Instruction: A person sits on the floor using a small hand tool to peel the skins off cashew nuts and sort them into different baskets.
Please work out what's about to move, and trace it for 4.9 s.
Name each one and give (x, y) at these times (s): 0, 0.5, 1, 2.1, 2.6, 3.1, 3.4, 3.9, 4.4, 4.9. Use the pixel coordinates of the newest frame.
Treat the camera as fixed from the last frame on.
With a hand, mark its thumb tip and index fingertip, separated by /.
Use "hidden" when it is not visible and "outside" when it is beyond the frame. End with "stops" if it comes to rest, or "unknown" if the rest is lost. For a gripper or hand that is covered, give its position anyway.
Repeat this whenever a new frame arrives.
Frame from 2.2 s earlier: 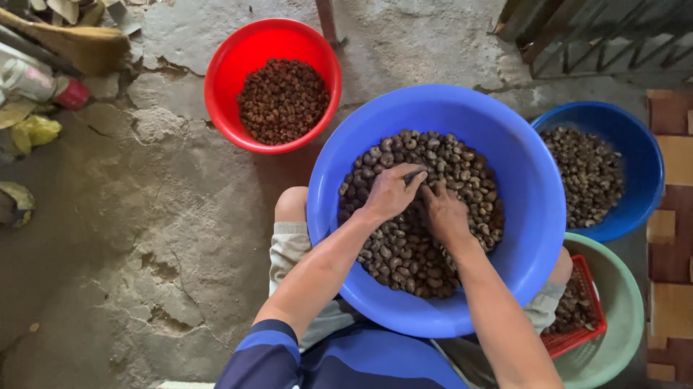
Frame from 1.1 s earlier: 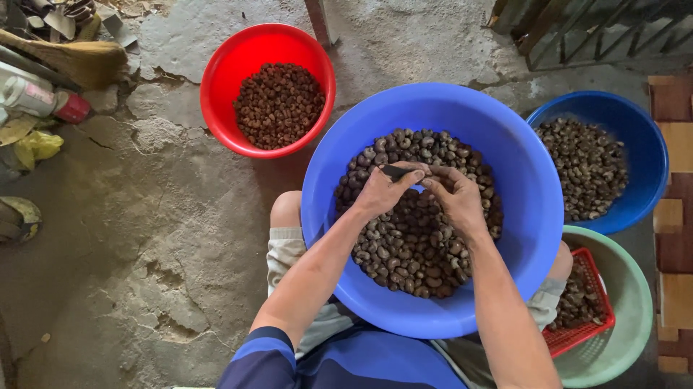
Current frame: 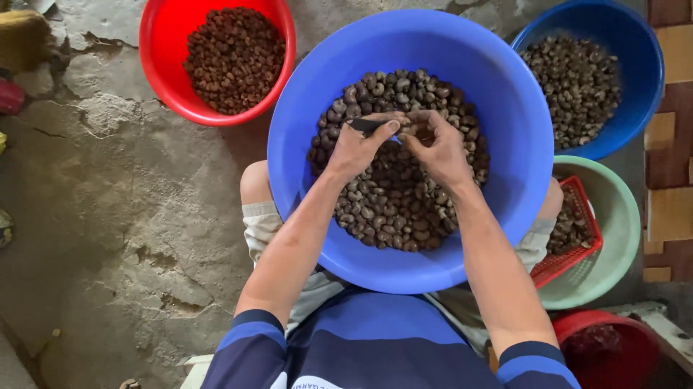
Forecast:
left hand: (394, 121)/(401, 116) (395, 120)/(404, 113) (398, 120)/(406, 111) (385, 125)/(387, 123) (383, 124)/(382, 118) (388, 118)/(390, 115) (393, 115)/(400, 108) (396, 114)/(402, 107) (394, 120)/(402, 113) (389, 120)/(400, 112)
right hand: (405, 134)/(409, 120) (408, 130)/(412, 119) (412, 129)/(408, 119) (557, 226)/(557, 218) (453, 128)/(448, 112) (398, 144)/(397, 129) (410, 124)/(408, 112) (407, 126)/(408, 112) (414, 121)/(413, 108) (406, 128)/(411, 111)

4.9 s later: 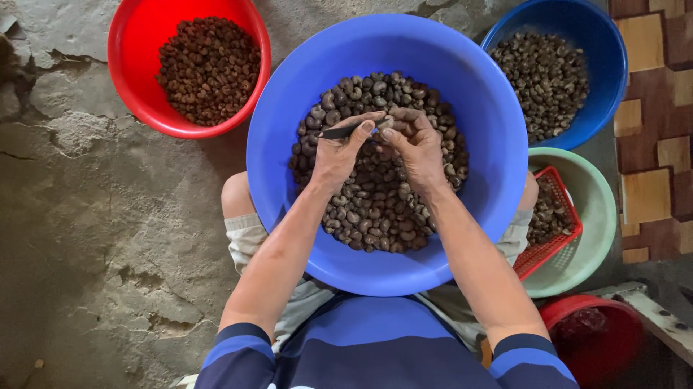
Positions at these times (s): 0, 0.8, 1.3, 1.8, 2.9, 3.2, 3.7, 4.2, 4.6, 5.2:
small black peeling knife: (342, 132) (342, 126) (347, 132) (357, 131) (356, 131) (354, 128) (356, 129) (362, 130) (363, 132) (369, 135)
brown cashew nut: (386, 123) (391, 117) (389, 125) (395, 125) (397, 129) (394, 125) (427, 118) hidden hidden hidden
right hand: (388, 130)/(393, 113) (394, 126)/(397, 111) (391, 131)/(401, 113) (392, 131)/(400, 118) (398, 131)/(398, 110) (399, 129)/(394, 111) (428, 124)/(424, 110) (582, 196)/(585, 191) (527, 136)/(536, 115) (408, 150)/(406, 140)

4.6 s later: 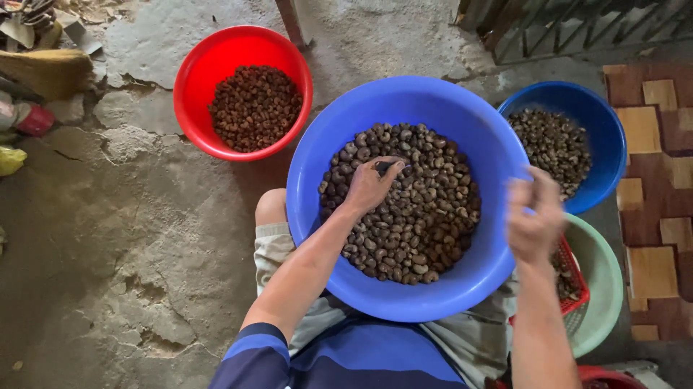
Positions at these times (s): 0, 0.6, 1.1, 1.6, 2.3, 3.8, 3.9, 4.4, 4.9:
left hand: (398, 167)/(399, 164) (399, 163)/(397, 161) (401, 161)/(406, 158) (403, 159)/(409, 155) (402, 161)/(409, 154) (405, 163)/(411, 158) (406, 165)/(413, 160) (405, 162)/(414, 157) (401, 159)/(409, 155)
right hand: (530, 185)/(538, 168) (420, 191)/(419, 181) (418, 170)/(434, 163) (414, 168)/(411, 160) (421, 167)/(415, 166) (419, 169)/(417, 159) (418, 170)/(417, 157) (416, 171)/(414, 157) (416, 170)/(412, 161)

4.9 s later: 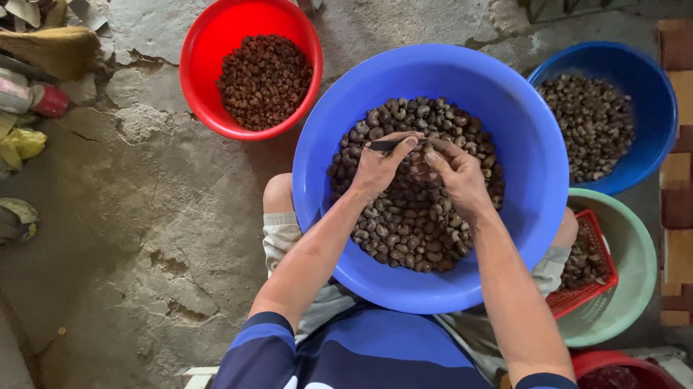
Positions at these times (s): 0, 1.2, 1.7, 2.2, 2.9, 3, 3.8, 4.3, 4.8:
small black peeling knife: (387, 145) (386, 143) (392, 149) (386, 147) (385, 145) (385, 145) (381, 147) (355, 143) (378, 141)
left hand: (414, 141)/(423, 136) (402, 137)/(407, 131) (406, 140)/(409, 137) (407, 139)/(415, 136) (408, 143)/(416, 139) (407, 142)/(415, 138) (410, 142)/(417, 134) (386, 138)/(387, 140) (397, 138)/(400, 131)
right hand: (431, 153)/(427, 143) (448, 172)/(452, 157) (418, 181)/(419, 163) (422, 149)/(419, 145) (423, 152)/(424, 143) (421, 153)/(422, 144) (429, 148)/(417, 151) (499, 144)/(489, 148) (588, 243)/(616, 241)

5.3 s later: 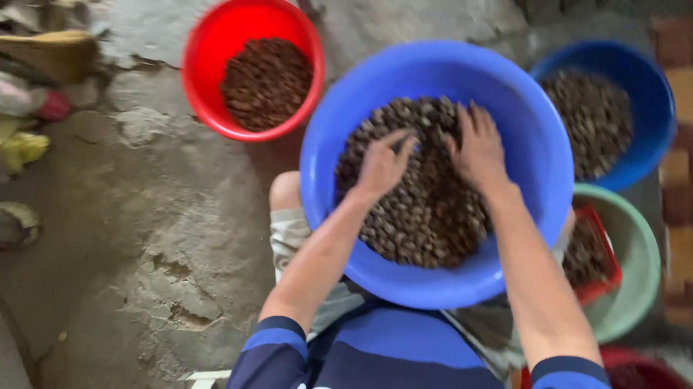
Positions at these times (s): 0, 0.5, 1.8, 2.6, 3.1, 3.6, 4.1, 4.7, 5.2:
left hand: (410, 141)/(404, 137) (419, 140)/(417, 135) (420, 144)/(426, 141) (425, 149)/(433, 143) (422, 149)/(430, 145) (416, 144)/(424, 140) (412, 141)/(418, 139) (414, 148)/(417, 144) (408, 144)/(410, 142)
right hand: (447, 140)/(458, 113) (442, 162)/(441, 151) (438, 154)/(438, 148) (436, 158)/(430, 148) (433, 159)/(429, 144) (433, 158)/(428, 144) (441, 154)/(436, 148) (614, 231)/(625, 230) (452, 164)/(455, 152)

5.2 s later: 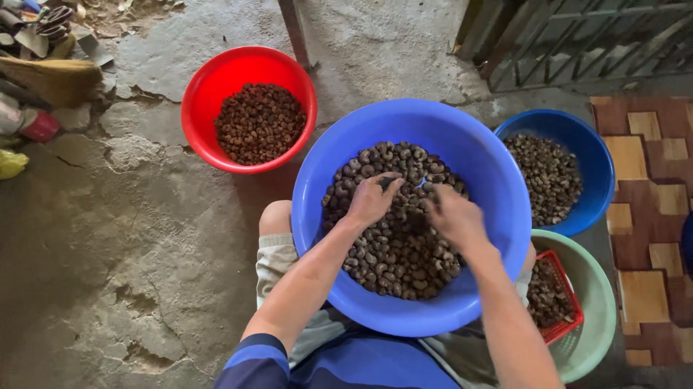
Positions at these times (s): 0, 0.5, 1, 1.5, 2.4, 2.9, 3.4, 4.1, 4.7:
right hand: (435, 200)/(438, 189) (412, 211)/(415, 196) (417, 184)/(415, 178) (414, 188)/(415, 182) (410, 190)/(417, 189) (426, 187)/(428, 188) (571, 252)/(579, 252) (398, 226)/(403, 213) (406, 200)/(411, 192)

